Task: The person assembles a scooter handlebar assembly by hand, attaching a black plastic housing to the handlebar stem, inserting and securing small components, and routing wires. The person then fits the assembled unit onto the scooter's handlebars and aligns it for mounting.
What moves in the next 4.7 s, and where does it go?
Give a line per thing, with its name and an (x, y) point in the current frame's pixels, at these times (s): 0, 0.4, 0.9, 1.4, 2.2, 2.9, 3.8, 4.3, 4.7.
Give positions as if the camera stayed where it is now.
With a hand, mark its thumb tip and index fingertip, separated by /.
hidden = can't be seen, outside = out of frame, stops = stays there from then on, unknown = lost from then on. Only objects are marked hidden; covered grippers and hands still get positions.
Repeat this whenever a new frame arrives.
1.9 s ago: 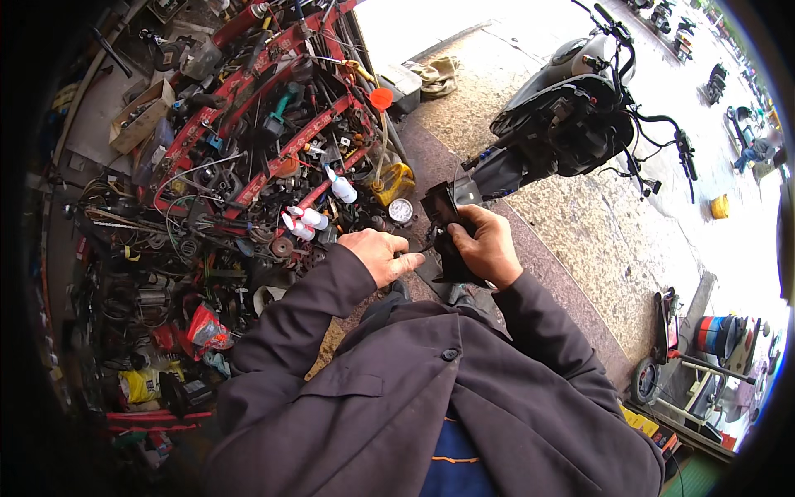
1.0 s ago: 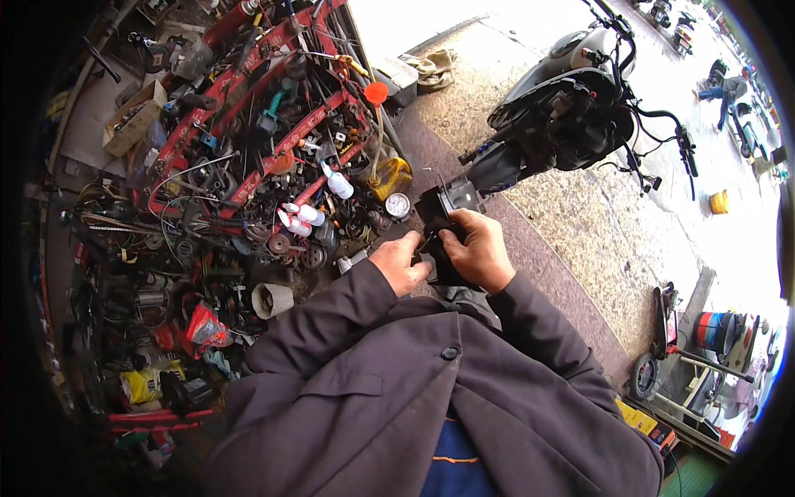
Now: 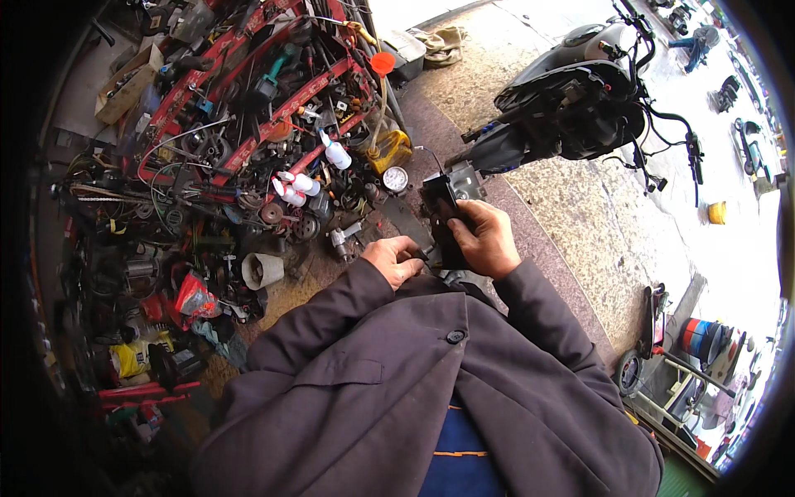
black plastic scooter housing with stalk and wire: (450, 214) (447, 212) (441, 212) (452, 210) (400, 225) (375, 178) (412, 220) (357, 190) (386, 204)
left hand: (420, 263)/(419, 257) (415, 262)/(408, 260) (409, 256)/(401, 249) (399, 252)/(393, 242) (365, 251)/(359, 240) (328, 208)/(331, 200) (410, 222)/(381, 205) (210, 90)/(194, 97) (202, 93)/(199, 98)
right hand: (454, 223)/(456, 207) (446, 235)/(443, 211) (438, 249)/(434, 220) (424, 261)/(418, 229) (380, 268)/(380, 253) (359, 167)/(345, 180) (402, 125)/(388, 144) (389, 143)/(382, 157) (391, 140)/(385, 150)

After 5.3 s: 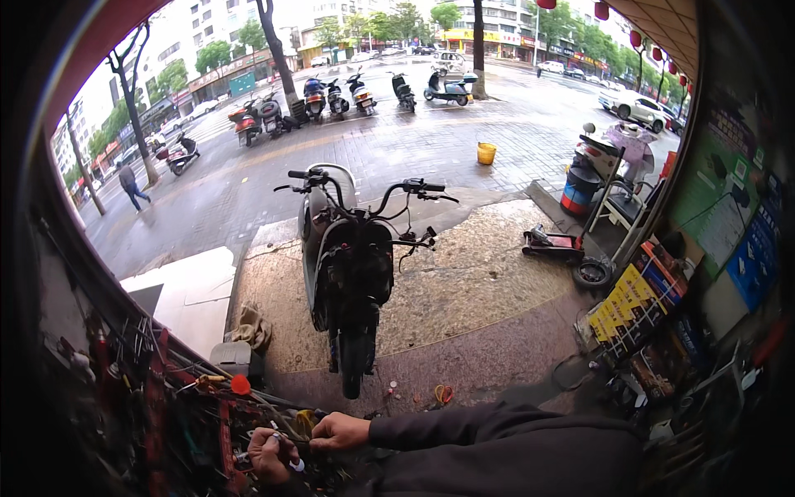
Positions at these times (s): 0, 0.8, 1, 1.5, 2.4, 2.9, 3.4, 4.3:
black plastic scooter housing with stalk and wire: hidden hidden hidden (411, 432) (424, 436) (436, 437) (436, 436) (426, 431)
small metal nut: (276, 436) (341, 393) (354, 391) (352, 408) (402, 411) (418, 408) (415, 403) (411, 401)
left hand: (267, 436)/(274, 439) (331, 392)/(339, 394) (343, 387)/(351, 389) (345, 402)/(352, 403) (391, 408)/(393, 409) (405, 409)/(408, 407) (402, 404)/(404, 404) (401, 396)/(397, 396)
right hand: (311, 446)/(319, 445) (378, 413)/(383, 412) (384, 409)/(393, 409) (378, 411)/(387, 414) (412, 410)/(417, 414) (422, 403)/(428, 409) (422, 404)/(428, 409) (421, 399)/(423, 406)

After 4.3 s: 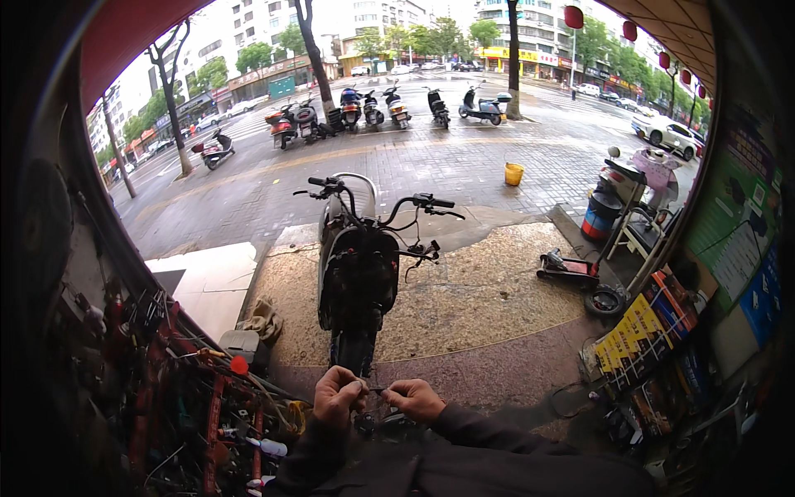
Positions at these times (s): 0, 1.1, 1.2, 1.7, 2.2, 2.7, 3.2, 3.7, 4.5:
black plastic scooter housing with stalk and wire: (383, 425) (381, 423) (379, 423) (368, 418) (341, 425) (325, 425) (330, 429) (351, 422) (385, 375)
small metal nut: (364, 389) (360, 381) (358, 380) (341, 374) (311, 375) (292, 374) (302, 374) (333, 365) hidden
left hand: (356, 382)/(353, 382) (355, 377)/(359, 372) (354, 375)/(359, 371) (337, 370)/(342, 370) (310, 377)/(313, 378) (290, 374)/(294, 377) (299, 376)/(301, 377) (332, 367)/(333, 371) (356, 380)/(357, 372)
right hand: (383, 394)/(385, 401) (378, 392)/(380, 401) (377, 391)/(378, 399) (360, 386)/(363, 394) (332, 395)/(336, 404) (314, 396)/(320, 404) (319, 399)/(322, 405) (339, 388)/(338, 384) (367, 326)/(372, 330)

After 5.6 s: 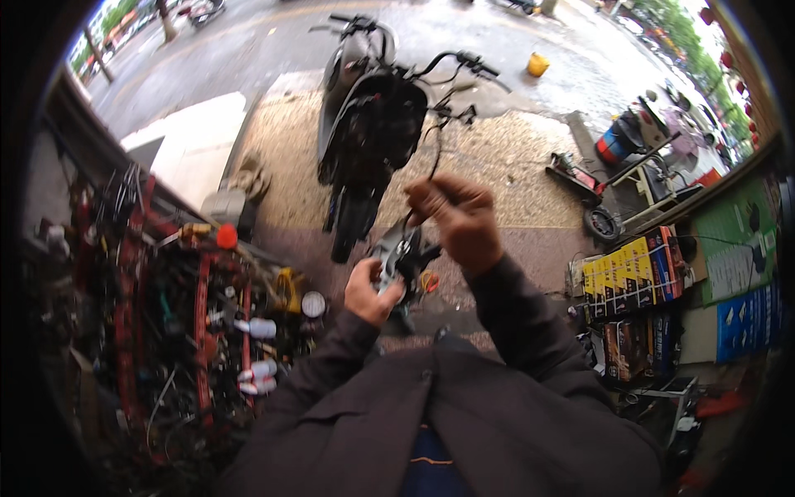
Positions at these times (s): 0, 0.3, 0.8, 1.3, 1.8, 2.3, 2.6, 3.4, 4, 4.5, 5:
black plastic scooter housing with stalk and wire: (400, 263) (374, 260) (359, 270) (407, 290) (442, 290) (446, 263) (445, 258) (415, 281) (402, 289) (393, 283) (395, 297)
left hand: (398, 285)/(379, 263) (413, 283)/(382, 253) (380, 282)/(371, 263) (401, 297)/(403, 281) (431, 280)/(433, 259) (415, 277)/(405, 237) (418, 288)/(401, 239) (395, 281)/(392, 245) (367, 269)/(372, 252) (359, 256)/(366, 244) (373, 263)/(378, 254)
right hand: (415, 189)/(408, 198) (397, 189)/(388, 194) (380, 213)/(371, 215) (395, 264)/(392, 257) (439, 251)/(435, 253) (472, 227)/(459, 233) (472, 226)/(455, 226) (426, 244)/(416, 240) (395, 264)/(387, 259) (384, 256)/(377, 255) (389, 264)/(381, 258)

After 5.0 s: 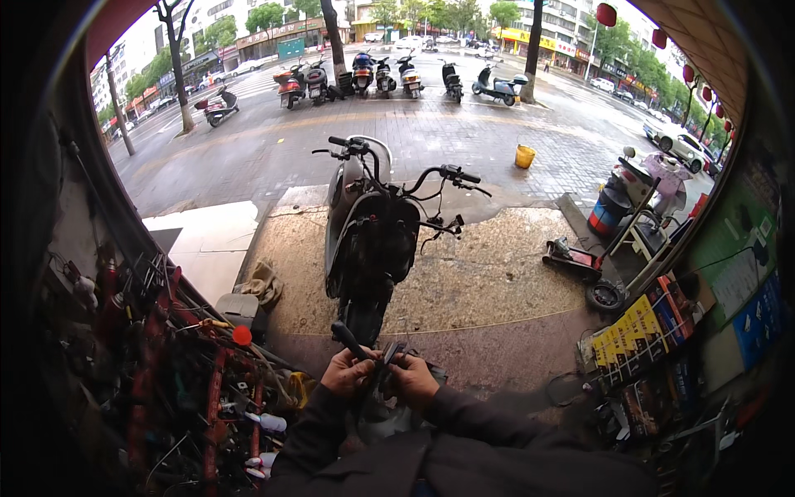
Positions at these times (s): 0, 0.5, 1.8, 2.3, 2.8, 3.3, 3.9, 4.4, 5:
black plastic scooter housing with stalk and wire: (389, 388) (378, 390) (393, 403) (391, 398) (388, 399) (384, 399) (378, 400) (376, 395) (387, 395)
left hand: (369, 360)/(373, 353) (359, 357)/(363, 351) (364, 370)/(366, 362) (368, 374)/(375, 359) (363, 378)/(366, 363) (362, 377)/(363, 364) (353, 372)/(358, 358) (349, 372)/(355, 360) (363, 368)/(368, 362)
right hand: (382, 361)/(376, 357) (371, 366)/(368, 366) (381, 375)/(381, 370) (387, 374)/(380, 364) (381, 377)/(376, 366) (379, 377)/(377, 371) (373, 377)/(373, 371) (368, 375)/(369, 372) (381, 372)/(379, 368)

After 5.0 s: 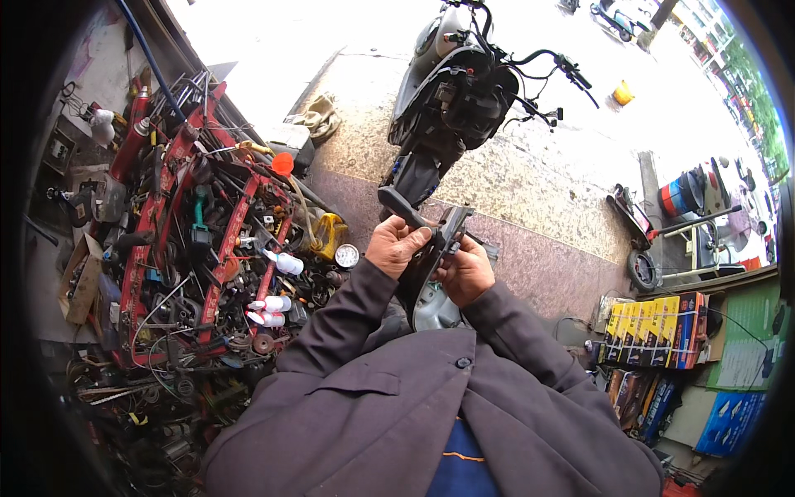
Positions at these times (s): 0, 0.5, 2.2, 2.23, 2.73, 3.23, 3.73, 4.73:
black plastic scooter housing with stalk and wire: (439, 273) (441, 274) (432, 285) (430, 286) (431, 279) (436, 283) (442, 285) (507, 306)
left hand: (424, 231)/(430, 226) (426, 235)/(430, 227) (409, 248)/(419, 237) (408, 246)/(418, 235) (410, 242)/(419, 230) (418, 244)/(425, 234) (423, 252)/(428, 237) (489, 281)/(489, 269)
right hand: (442, 243)/(441, 237) (443, 248)/(442, 234) (435, 257)/(428, 255) (434, 257)/(427, 256) (431, 248)/(429, 244) (435, 247)/(432, 246) (448, 250)/(442, 250) (506, 278)/(502, 278)

